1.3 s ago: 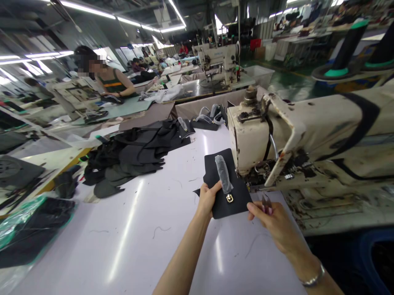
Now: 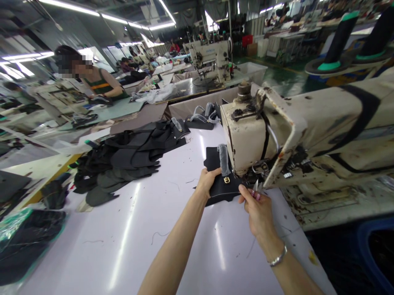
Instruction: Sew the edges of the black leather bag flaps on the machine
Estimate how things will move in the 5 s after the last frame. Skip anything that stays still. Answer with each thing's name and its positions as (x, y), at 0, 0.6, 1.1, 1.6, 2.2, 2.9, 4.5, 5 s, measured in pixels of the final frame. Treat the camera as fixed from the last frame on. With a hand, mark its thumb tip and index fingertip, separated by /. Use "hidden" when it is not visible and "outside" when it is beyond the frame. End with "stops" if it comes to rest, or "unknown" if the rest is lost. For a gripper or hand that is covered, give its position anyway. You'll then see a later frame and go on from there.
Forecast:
black leather bag flap with wrapped handle: (222, 173) (220, 172) (217, 173) (209, 185) (217, 207) (227, 198) (223, 200) (223, 200)
black leather bag flap with wrapped handle: (219, 201) (219, 201) (219, 201) (219, 201) (219, 201) (219, 201) (204, 159) (204, 133)
pink thread snips: (256, 192) (252, 192) (252, 190) (255, 192) (260, 199) (263, 191) (225, 200) (277, 197)
left hand: (226, 170)/(224, 167) (224, 169)/(221, 166) (222, 170)/(217, 169) (217, 183)/(209, 177) (231, 206)/(226, 213) (260, 225)/(265, 241) (195, 155)/(198, 154) (242, 213)/(246, 212)
right hand: (239, 185)/(243, 201) (238, 180)/(238, 193) (237, 180)/(240, 194) (239, 182)/(243, 196) (247, 193)/(250, 208) (246, 187)/(250, 196) (223, 189)/(214, 194) (265, 197)/(258, 201)

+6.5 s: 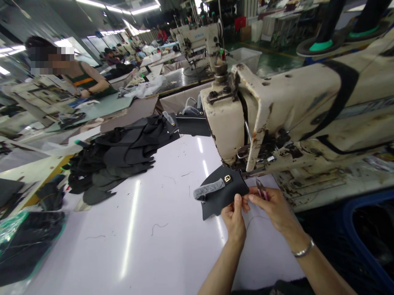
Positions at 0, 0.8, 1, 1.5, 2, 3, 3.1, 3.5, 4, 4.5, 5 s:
black leather bag flap with wrapped handle: (223, 190) (224, 190) (223, 191) (224, 191) (224, 191) (222, 192) (222, 192) (213, 194) (212, 194) (210, 193) (214, 187)
pink thread snips: (262, 191) (261, 183) (259, 182) (262, 183) (260, 189) (256, 192) (257, 193) (258, 191) (257, 191) (254, 188) (252, 184)
left hand: (237, 195)/(247, 206) (238, 193)/(243, 202) (237, 194)/(242, 200) (238, 193)/(243, 202) (238, 193)/(242, 201) (242, 200)/(251, 216) (243, 209)/(252, 228) (232, 180)/(225, 165) (238, 172)/(233, 172) (238, 173)/(232, 172) (238, 176)/(238, 172)
right hand: (247, 196)/(249, 204) (249, 183)/(250, 194) (246, 185)/(245, 188) (248, 188)/(245, 191) (247, 194)/(245, 193) (243, 188)/(249, 204) (244, 187)/(251, 204) (242, 189)/(248, 202) (242, 188)/(248, 203) (240, 185)/(246, 200) (238, 179)/(243, 193)

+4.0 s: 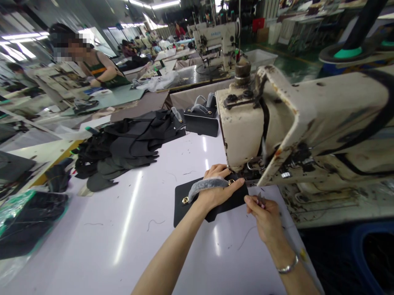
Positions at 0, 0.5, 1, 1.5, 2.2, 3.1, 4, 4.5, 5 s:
black leather bag flap with wrapped handle: (212, 199) (211, 197) (215, 192) (213, 187) (211, 183) (215, 211) (250, 217) (248, 220) (250, 228)
pink thread snips: (261, 202) (258, 198) (256, 193) (256, 188) (249, 189) (251, 188) (261, 188) (261, 198) (259, 195)
left hand: (242, 179)/(237, 178) (243, 181)/(236, 178) (242, 183)/(243, 179) (241, 181)/(241, 179) (237, 181)/(238, 175) (235, 175)/(233, 174) (235, 175)/(237, 178) (224, 221)/(228, 214) (245, 220)/(248, 208)
right hand: (245, 197)/(249, 213) (243, 193)/(248, 209) (242, 187)/(245, 202) (239, 181)/(244, 194) (236, 177)/(244, 195) (236, 178)/(244, 195) (239, 188)/(242, 186) (239, 202)/(240, 200) (239, 201)/(240, 199)

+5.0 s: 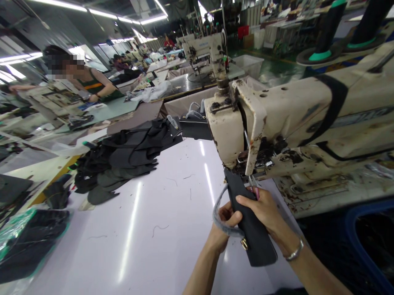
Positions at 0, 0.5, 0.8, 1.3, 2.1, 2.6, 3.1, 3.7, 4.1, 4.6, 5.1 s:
black leather bag flap with wrapped handle: (249, 220) (244, 217) (245, 218) (247, 212) (244, 212) (245, 214) (246, 216) (244, 205) (240, 198) (240, 199) (239, 195)
pink thread snips: (255, 189) (262, 196) (265, 200) (270, 200) (265, 194) (263, 194) (268, 188) (266, 185) (261, 179) (258, 179) hidden
left hand: (243, 212)/(247, 202) (245, 204)/(249, 204) (241, 200)/(247, 201) unknown
right hand: (237, 197)/(238, 194) (242, 199)/(243, 199) (247, 202)/(245, 195) (248, 199)/(250, 205) (248, 199)/(247, 200) (248, 196)/(247, 200) (247, 194)/(247, 198) (245, 187)/(246, 192) (242, 181)/(245, 187) (242, 178)/(241, 184) (242, 175)/(241, 182)

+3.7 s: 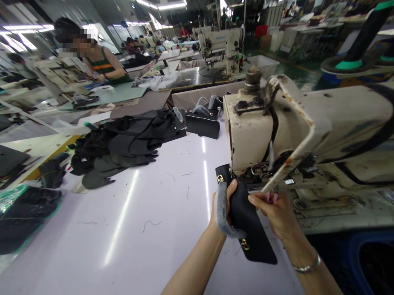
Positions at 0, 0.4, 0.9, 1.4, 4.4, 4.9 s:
black leather bag flap with wrapped handle: (245, 216) (241, 208) (242, 209) (240, 205) (217, 190) (230, 202)
pink thread snips: (272, 197) (266, 190) (264, 190) hidden (257, 190) (254, 195)
right hand: (248, 197)/(249, 201) (245, 189)/(247, 196) (246, 186)/(244, 192) (246, 183)/(244, 190) (237, 183)/(237, 191) (233, 190)/(237, 199)

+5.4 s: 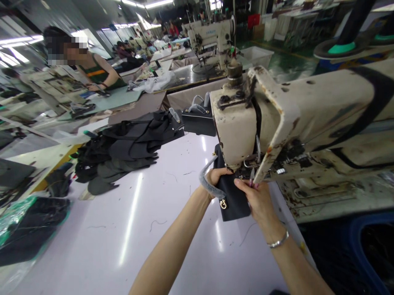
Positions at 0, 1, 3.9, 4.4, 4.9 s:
black leather bag flap with wrapped handle: (231, 190) (230, 190) hidden hidden (237, 185)

